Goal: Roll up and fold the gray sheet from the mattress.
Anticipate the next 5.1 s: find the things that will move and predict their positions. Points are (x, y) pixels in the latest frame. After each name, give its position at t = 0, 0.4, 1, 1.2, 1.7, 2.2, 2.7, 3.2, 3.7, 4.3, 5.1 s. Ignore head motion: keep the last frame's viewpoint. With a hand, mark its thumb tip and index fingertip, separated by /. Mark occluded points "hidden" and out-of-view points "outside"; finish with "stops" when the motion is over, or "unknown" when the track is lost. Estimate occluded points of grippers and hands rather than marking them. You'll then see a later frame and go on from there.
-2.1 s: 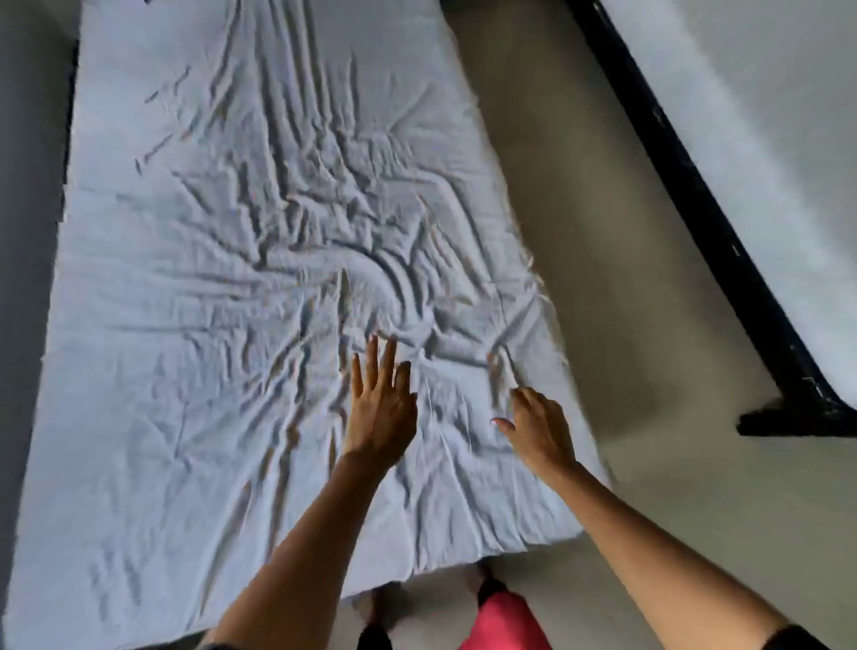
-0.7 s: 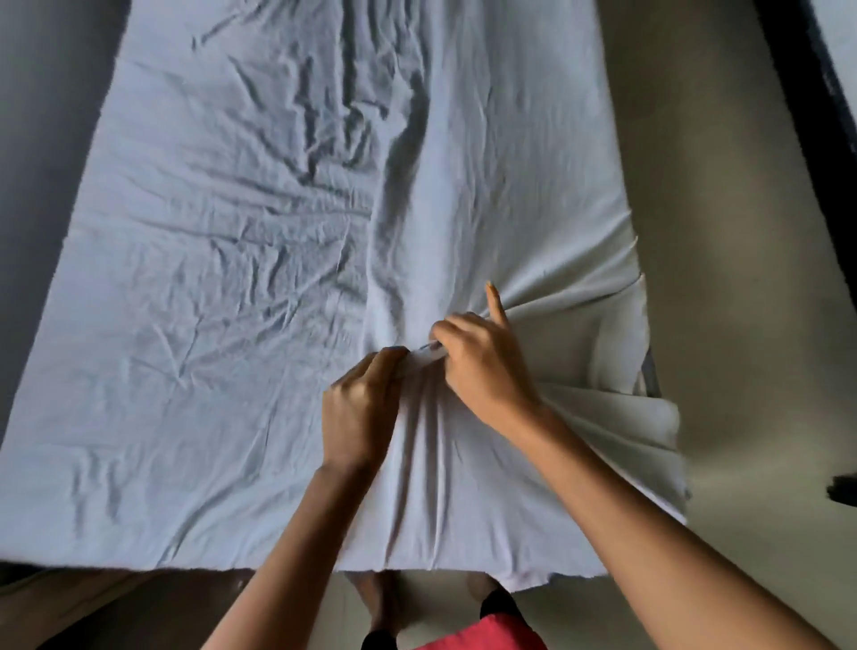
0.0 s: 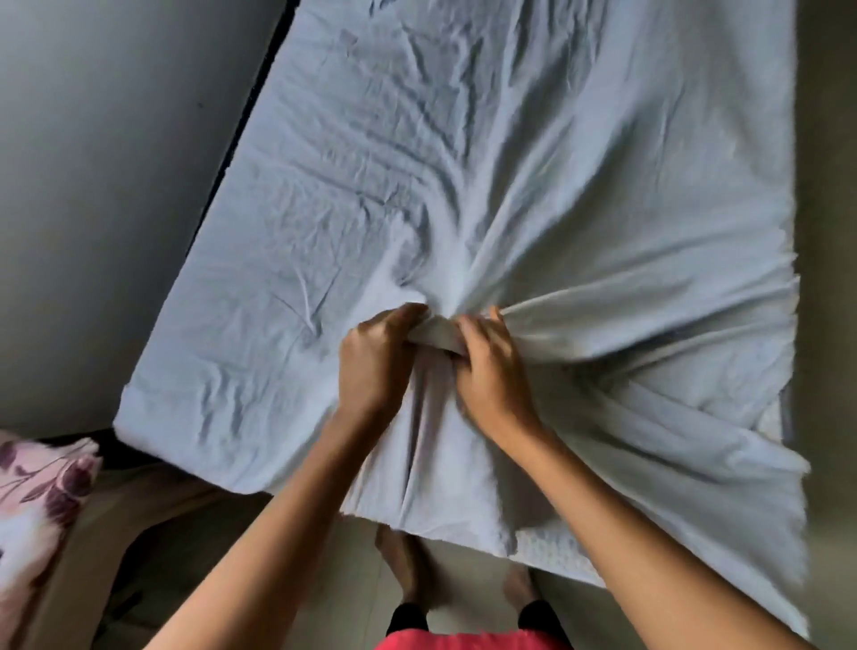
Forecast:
gray bed sheet: (536, 201) (472, 165) (401, 153) (370, 155) (362, 148) (438, 144) (604, 105) (651, 130) (639, 207) (764, 82) outside
left hand: (410, 342)/(424, 314) (312, 388)/(323, 379) (252, 388)/(245, 319) (211, 352)/(236, 326) (170, 297)/(207, 282) (265, 215)/(286, 182) (564, 237)/(574, 181) (653, 242)/(636, 259) (609, 314)/(619, 281) outside/(856, 119) (803, 24)/outside
right hand: (461, 360)/(450, 325) (489, 317)/(473, 269) (316, 335)/(319, 336) (291, 306)/(301, 309) (247, 255)/(250, 270) (430, 272)/(411, 244) (620, 149)/(597, 174) (766, 260)/(717, 262) (698, 363)/(680, 337) outside outside

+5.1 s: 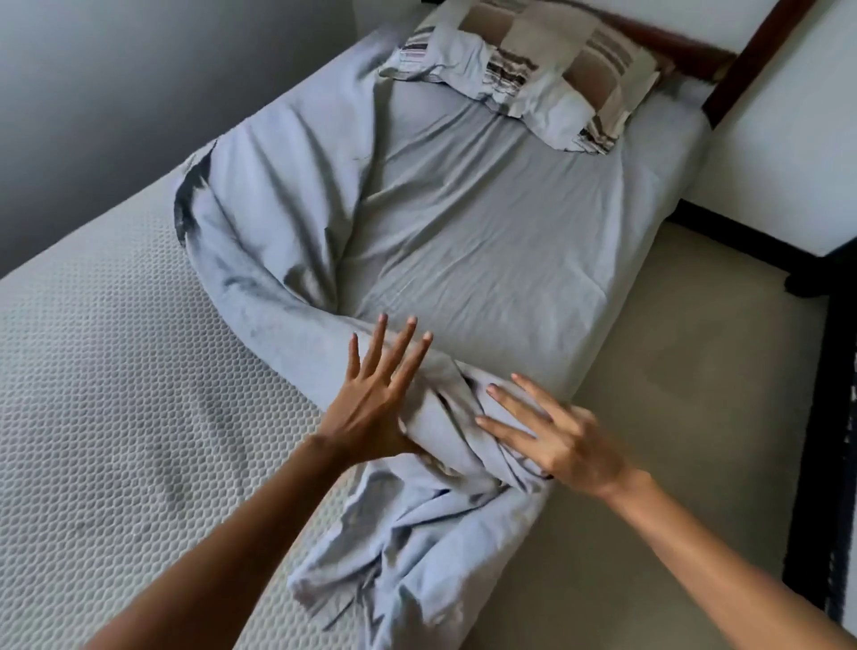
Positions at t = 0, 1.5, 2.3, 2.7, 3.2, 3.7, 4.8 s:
gray bed sheet: (428, 308) (485, 199) (441, 183) (430, 203) (432, 185) (471, 172) (500, 170)
left hand: (436, 446)/(425, 331) (499, 194)/(487, 148) (426, 143)/(389, 116) (371, 180)/(356, 155) (430, 146)/(435, 145) (460, 58)/(419, 37) (503, 39)/(483, 55)
right hand: (510, 415)/(477, 411) (580, 154)/(551, 173) (464, 163)/(448, 122) (446, 177)/(435, 192) (395, 126)/(370, 136) (494, 109)/(489, 129) (489, 117)/(478, 127)

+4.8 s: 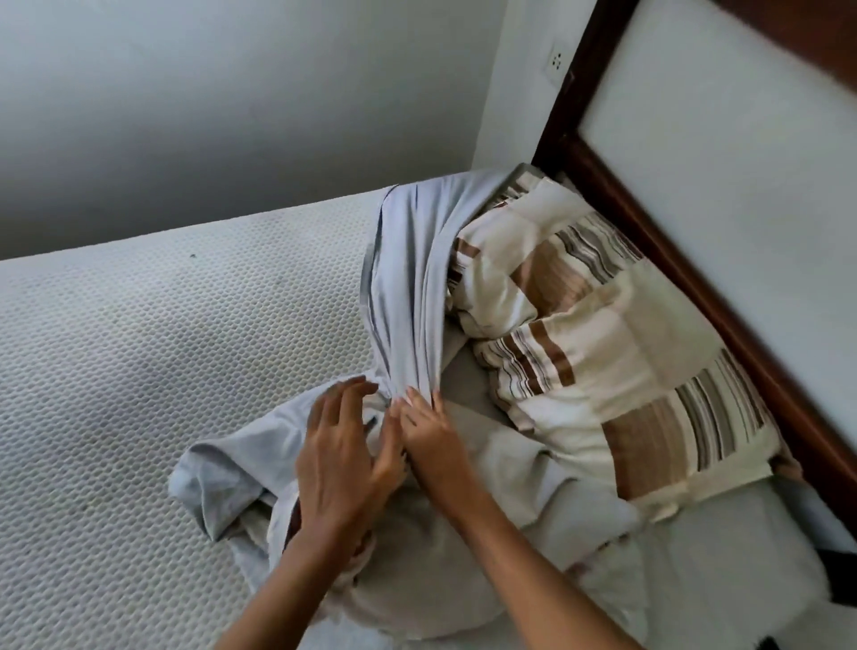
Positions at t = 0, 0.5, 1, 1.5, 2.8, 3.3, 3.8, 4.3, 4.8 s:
gray bed sheet: (442, 456) (455, 469) (455, 469) (455, 469) (562, 344) (597, 363) (589, 383) (577, 359) (542, 306)
brown and cream patchwork pillow: (609, 342) (609, 342) (599, 335) (563, 439) (366, 448) stops
left hand: (394, 407)/(379, 388) (487, 415)/(453, 368) (537, 403)/(558, 315) (461, 379)/(492, 345) (616, 407)/(622, 364) (655, 430)/(673, 436) (537, 411)/(595, 378) (571, 402)/(578, 325) (507, 306)/(544, 260)
right hand: (399, 435)/(392, 426) (537, 423)/(586, 344) (621, 383)/(599, 335) (549, 465)/(528, 424) (682, 424)/(727, 433) (671, 471)/(671, 466) (635, 480)/(660, 432) (587, 363)/(613, 335) (554, 319)/(545, 303)

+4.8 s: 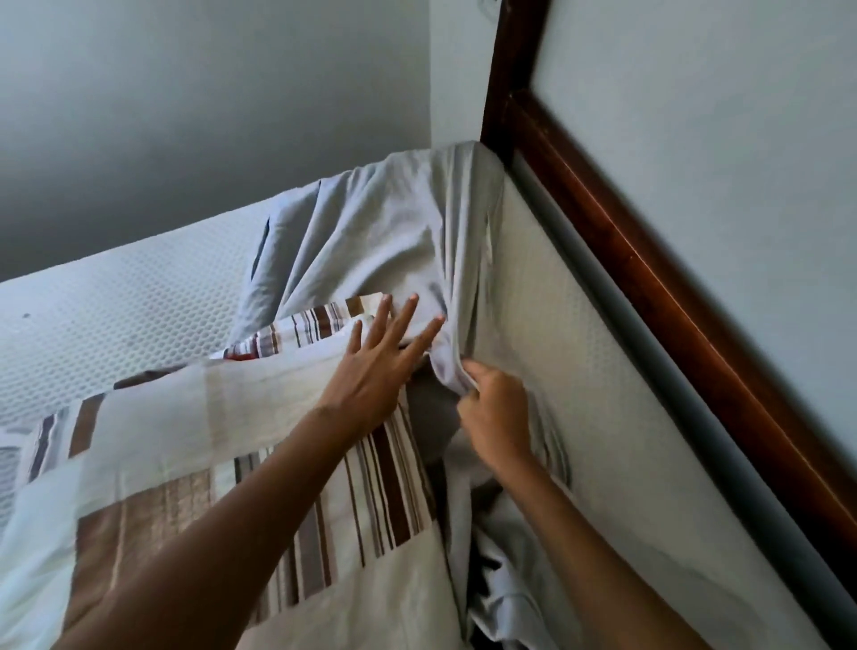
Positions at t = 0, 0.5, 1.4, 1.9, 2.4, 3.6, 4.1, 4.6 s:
gray bed sheet: (455, 362) (425, 391) (374, 428) (374, 428) (374, 428) outside (406, 530) (409, 556)
brown and cream patchwork pillow: (254, 536) (254, 536) (254, 536) (392, 578) (416, 574) (453, 558) (423, 613) (424, 593)
left hand: (405, 367)/(440, 305) (405, 382)/(422, 361) outside outside outside outside outside outside
right hand: (472, 381)/(462, 354) (443, 351)/(464, 308) (328, 536)/(347, 482) outside outside outside outside outside

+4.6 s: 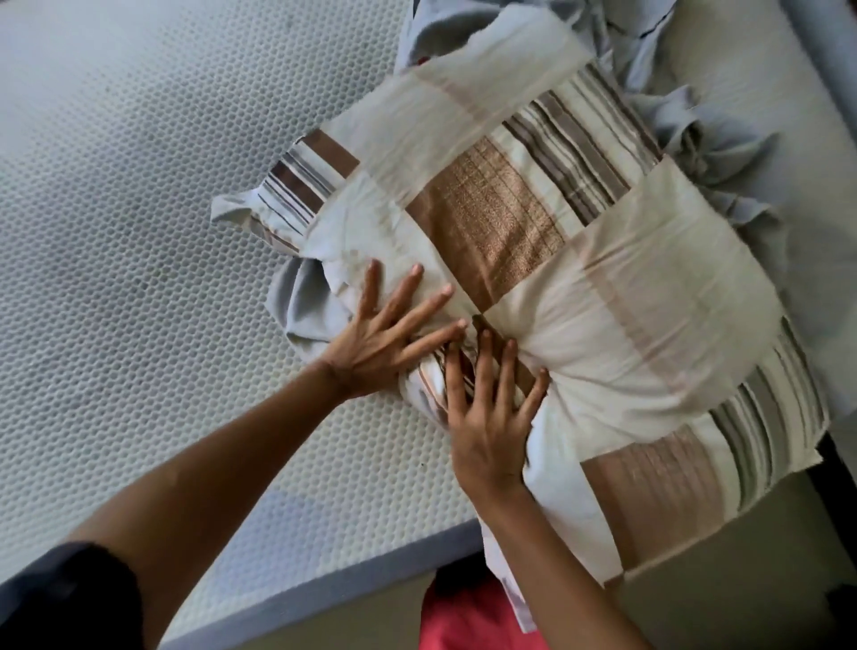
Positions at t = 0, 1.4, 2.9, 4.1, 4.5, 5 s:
gray bed sheet: (656, 121) hidden hidden hidden hidden outside
brown and cream patchwork pillow: (549, 295) hidden hidden hidden hidden outside

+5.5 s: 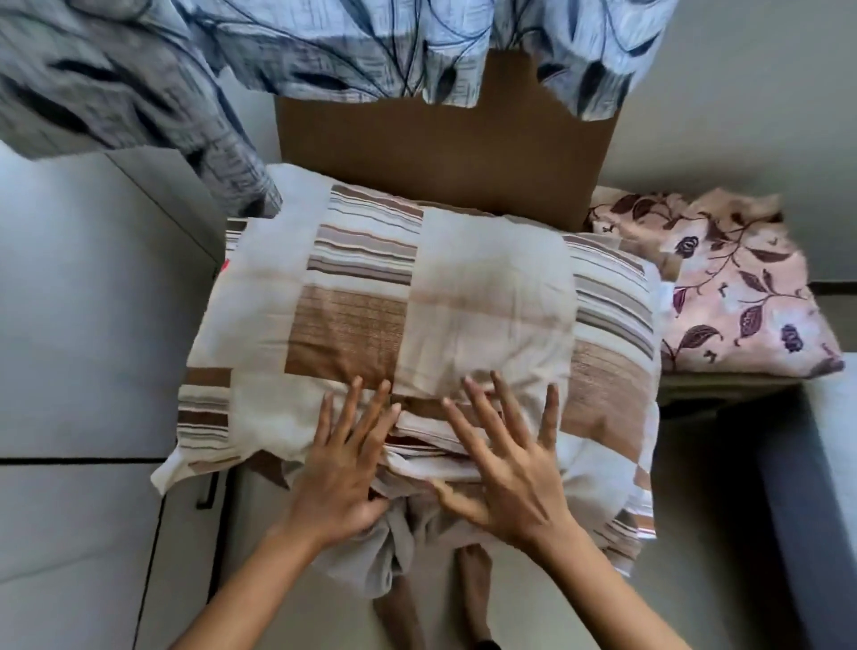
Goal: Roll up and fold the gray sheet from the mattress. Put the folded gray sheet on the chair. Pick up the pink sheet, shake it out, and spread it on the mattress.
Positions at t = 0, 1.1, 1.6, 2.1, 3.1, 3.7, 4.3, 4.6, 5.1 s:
pink floral sheet: (730, 288) (730, 288) (729, 269) outside hidden hidden hidden hidden hidden
left hand: (410, 484)/(396, 393) (779, 334)/(748, 260) (789, 347)/(730, 279) outside unknown
right hand: (434, 459)/(452, 388) (782, 298)/(824, 285) (776, 320)/(788, 289) outside unknown

